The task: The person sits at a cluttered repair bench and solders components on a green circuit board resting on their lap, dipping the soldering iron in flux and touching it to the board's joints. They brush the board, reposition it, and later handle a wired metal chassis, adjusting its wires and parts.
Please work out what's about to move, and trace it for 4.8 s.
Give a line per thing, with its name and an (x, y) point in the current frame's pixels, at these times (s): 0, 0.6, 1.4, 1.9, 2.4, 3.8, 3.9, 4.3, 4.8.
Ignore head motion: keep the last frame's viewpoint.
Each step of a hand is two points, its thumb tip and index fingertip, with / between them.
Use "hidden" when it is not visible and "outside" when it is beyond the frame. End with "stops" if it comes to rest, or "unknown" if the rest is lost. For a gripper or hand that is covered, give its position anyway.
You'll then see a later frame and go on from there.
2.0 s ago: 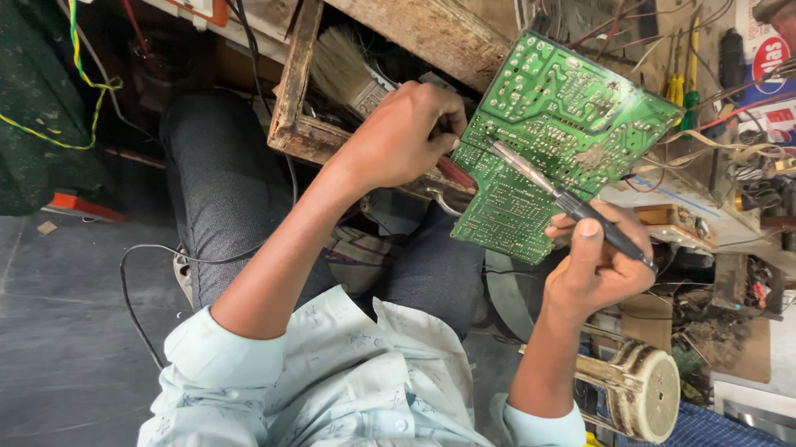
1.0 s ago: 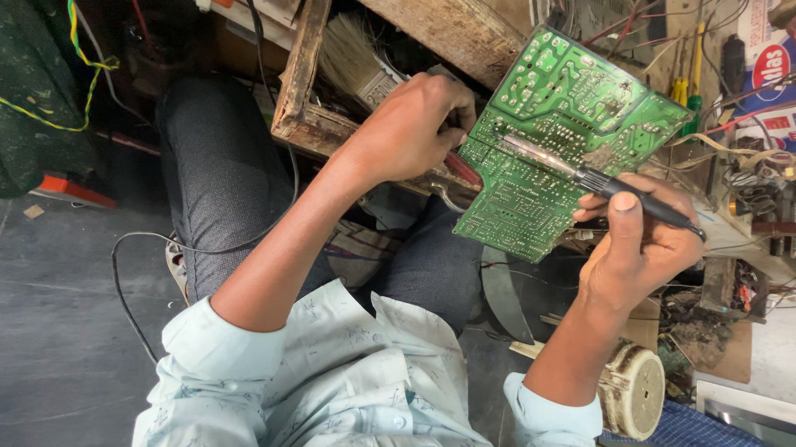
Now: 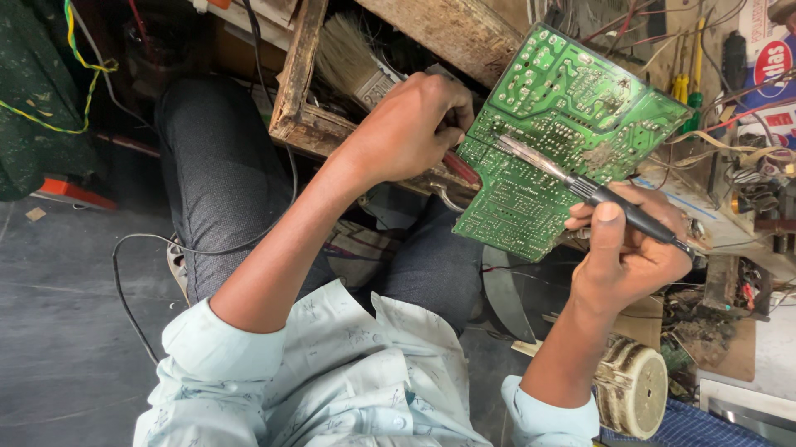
black-handled soldering iron: (587, 190) (586, 192) (594, 226) (564, 215) (547, 208) (570, 242) (567, 237) (561, 242) (538, 237)
left hand: (457, 137)/(456, 125) (454, 137)/(456, 124) (454, 105)/(449, 94) (266, 238)/(276, 233) (180, 142)/(167, 124) (254, 136)/(272, 123) (253, 141)/(275, 134) (268, 170)/(248, 140) (257, 193)/(254, 164)
right hand: (612, 204)/(613, 196) (610, 208)/(606, 197) (633, 252)/(636, 241) unknown

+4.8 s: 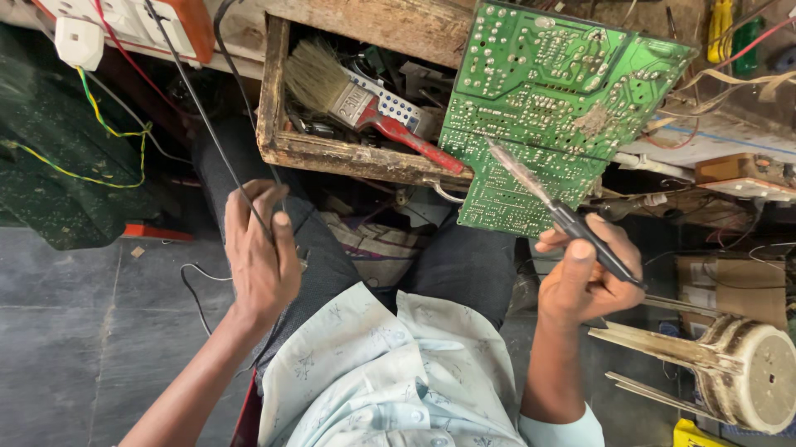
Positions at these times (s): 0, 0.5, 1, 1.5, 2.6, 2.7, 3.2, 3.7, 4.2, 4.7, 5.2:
black-handled soldering iron: (563, 216) (543, 203) (544, 189) (570, 193) (578, 202) (582, 206) (577, 205) (571, 221) (565, 239) (487, 249) (575, 228)
test probe with black lead: hidden hidden hidden hidden hidden hidden hidden (429, 323) (455, 311) (471, 279) (356, 190)
left hand: (282, 213)/(277, 188) (348, 243)/(341, 242) (361, 247)/(353, 247) (396, 270)/(395, 265) (399, 271)/(403, 261) (405, 275)/(410, 265) (434, 325)/(431, 316) (440, 347)/(444, 329) (438, 323)/(444, 333) (446, 359)/(432, 299) (413, 202)/(398, 195)
right hand: (581, 245)/(594, 219) (559, 231)/(574, 204) (559, 206)/(576, 194) (591, 211)/(604, 192) (604, 229)/(612, 207) (609, 236)/(619, 211) (603, 234)/(609, 212) (594, 262)/(614, 234) (570, 280)/(593, 254) (435, 299)/(497, 283) (495, 271)/(566, 269)

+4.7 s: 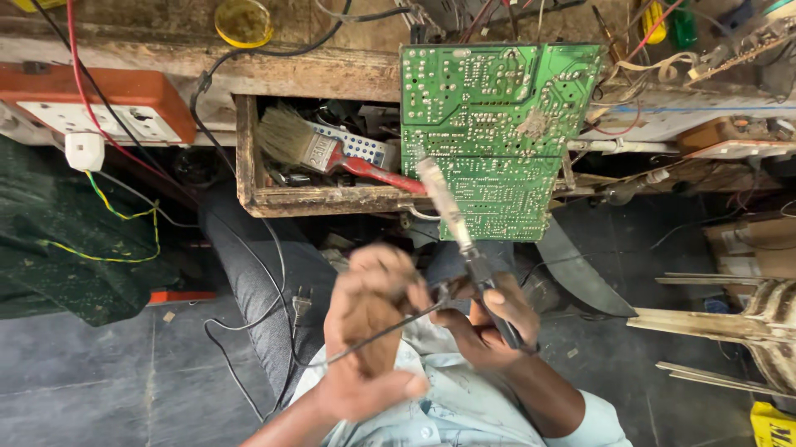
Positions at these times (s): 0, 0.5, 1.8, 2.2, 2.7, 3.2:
black-handled soldering iron: (474, 261) (548, 226) (526, 229) (549, 222) (572, 91) (548, 58)
test probe with black lead: (445, 293) (337, 229) (341, 154) (363, 200) (430, 247) (444, 248)
left hand: (431, 373)/(414, 318) (391, 230)/(376, 227) (382, 145)/(382, 140) (393, 174)/(390, 154) (437, 215)/(445, 175) (450, 214)/(460, 174)
right hand: (436, 316)/(485, 292) (484, 280)/(544, 267) (521, 279)/(544, 252) (580, 266)/(590, 228) (643, 58)/(632, 57) (590, 11)/(594, 17)

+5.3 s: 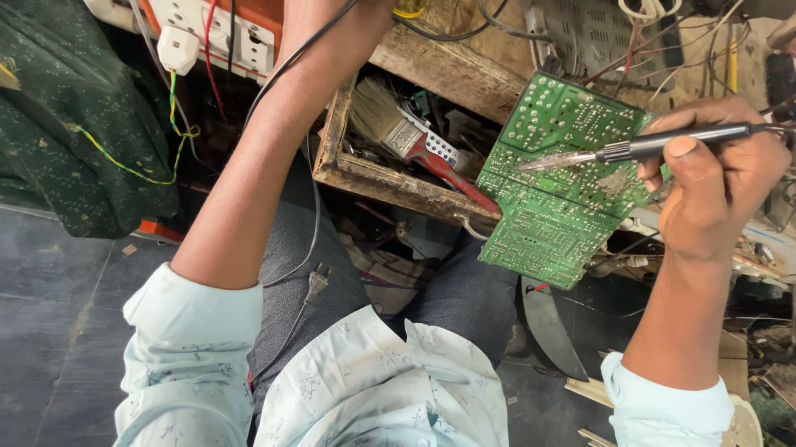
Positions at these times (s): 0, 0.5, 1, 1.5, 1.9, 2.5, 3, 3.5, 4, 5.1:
black-handled soldering iron: (622, 150) (621, 151) (635, 156) (655, 163) (651, 166) (650, 166) (650, 167) stops
test probe with black lead: hidden hidden hidden (453, 126) (456, 128) (458, 132) (460, 136) (454, 141) (458, 148) (452, 161)
right hand: (676, 138)/(662, 137) (674, 139)/(663, 138) (698, 151)/(690, 148) (726, 169)/(713, 168) (724, 172)/(707, 173) (721, 172)/(706, 172) (721, 172)/(704, 171) (718, 173)/(702, 174) stops

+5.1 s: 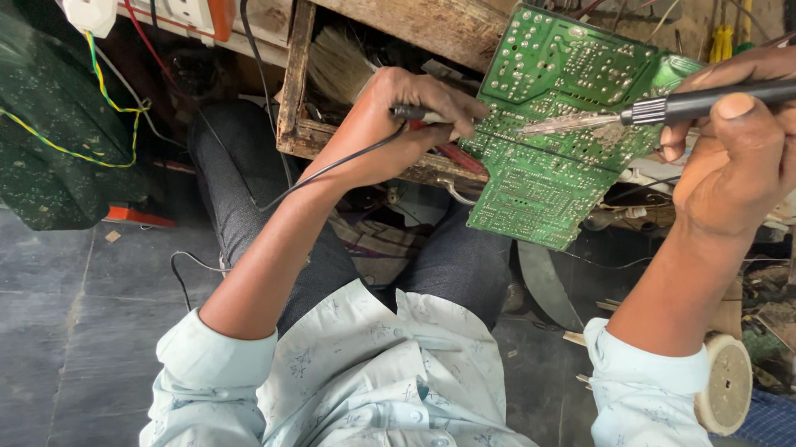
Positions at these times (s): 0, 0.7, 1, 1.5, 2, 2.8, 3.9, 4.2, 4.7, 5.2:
black-handled soldering iron: (648, 112) (647, 113) (646, 114) (645, 113) (633, 92) (637, 94) (642, 99) (643, 99) (649, 101) (653, 103)
test probe with black lead: (433, 117) (435, 119) (432, 117) (432, 109) (424, 206) (441, 225) stops
left hand: (444, 131)/(469, 130) (450, 134)/(474, 134) (444, 131)/(469, 130) (446, 130)/(469, 123) (459, 184)/(468, 158) (468, 205)/(478, 181) stops
right hand: (727, 111)/(715, 110) (729, 111)/(714, 112) (726, 112)/(708, 115) (727, 112)/(711, 114) (711, 83)/(704, 78) (708, 83)/(706, 78) (717, 94)/(711, 89) (719, 94)/(712, 92) (726, 96)/(714, 93) (729, 97)/(717, 96)

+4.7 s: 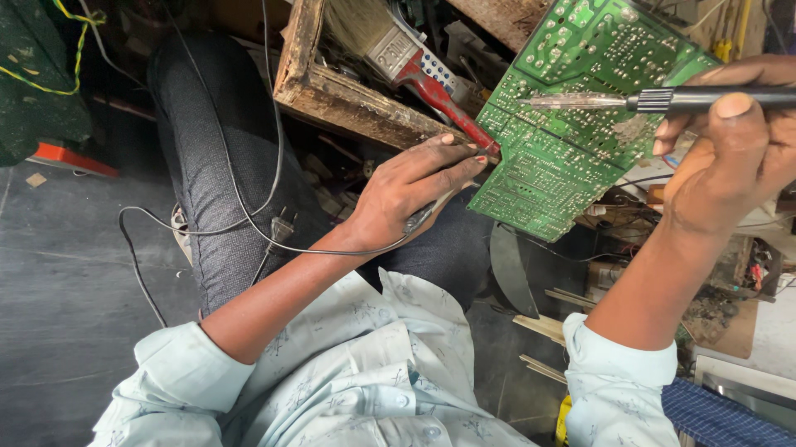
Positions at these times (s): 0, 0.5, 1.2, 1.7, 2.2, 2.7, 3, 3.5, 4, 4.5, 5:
black-handled soldering iron: (654, 101) (657, 103) (666, 107) (637, 152) (605, 172) (600, 180) (608, 186) (597, 186) (572, 199) stops
test probe with black lead: (435, 206) (434, 206) (434, 205) (448, 162) (470, 144) (480, 138) (480, 136) (458, 155) (462, 148) (446, 147) (434, 146)
left hand: (467, 187)/(483, 160) (468, 187)/(483, 160) (469, 187)/(484, 159) (473, 153)/(484, 125) (488, 134)/(496, 107) (497, 133)/(511, 103) (497, 133)/(509, 103) (484, 146)/(492, 116) (485, 138)/(492, 111) (478, 137)/(480, 111) (468, 139)/(472, 114)
right hand: (729, 105)/(715, 101) (733, 106)/(718, 104) (744, 115)/(723, 114) (703, 171)/(696, 157) (652, 202)/(662, 184) (643, 209)/(654, 192) (650, 224)/(664, 204) (640, 220)/(650, 201) (598, 231)/(611, 210) (600, 241)/(610, 219) (597, 238)/(603, 218)

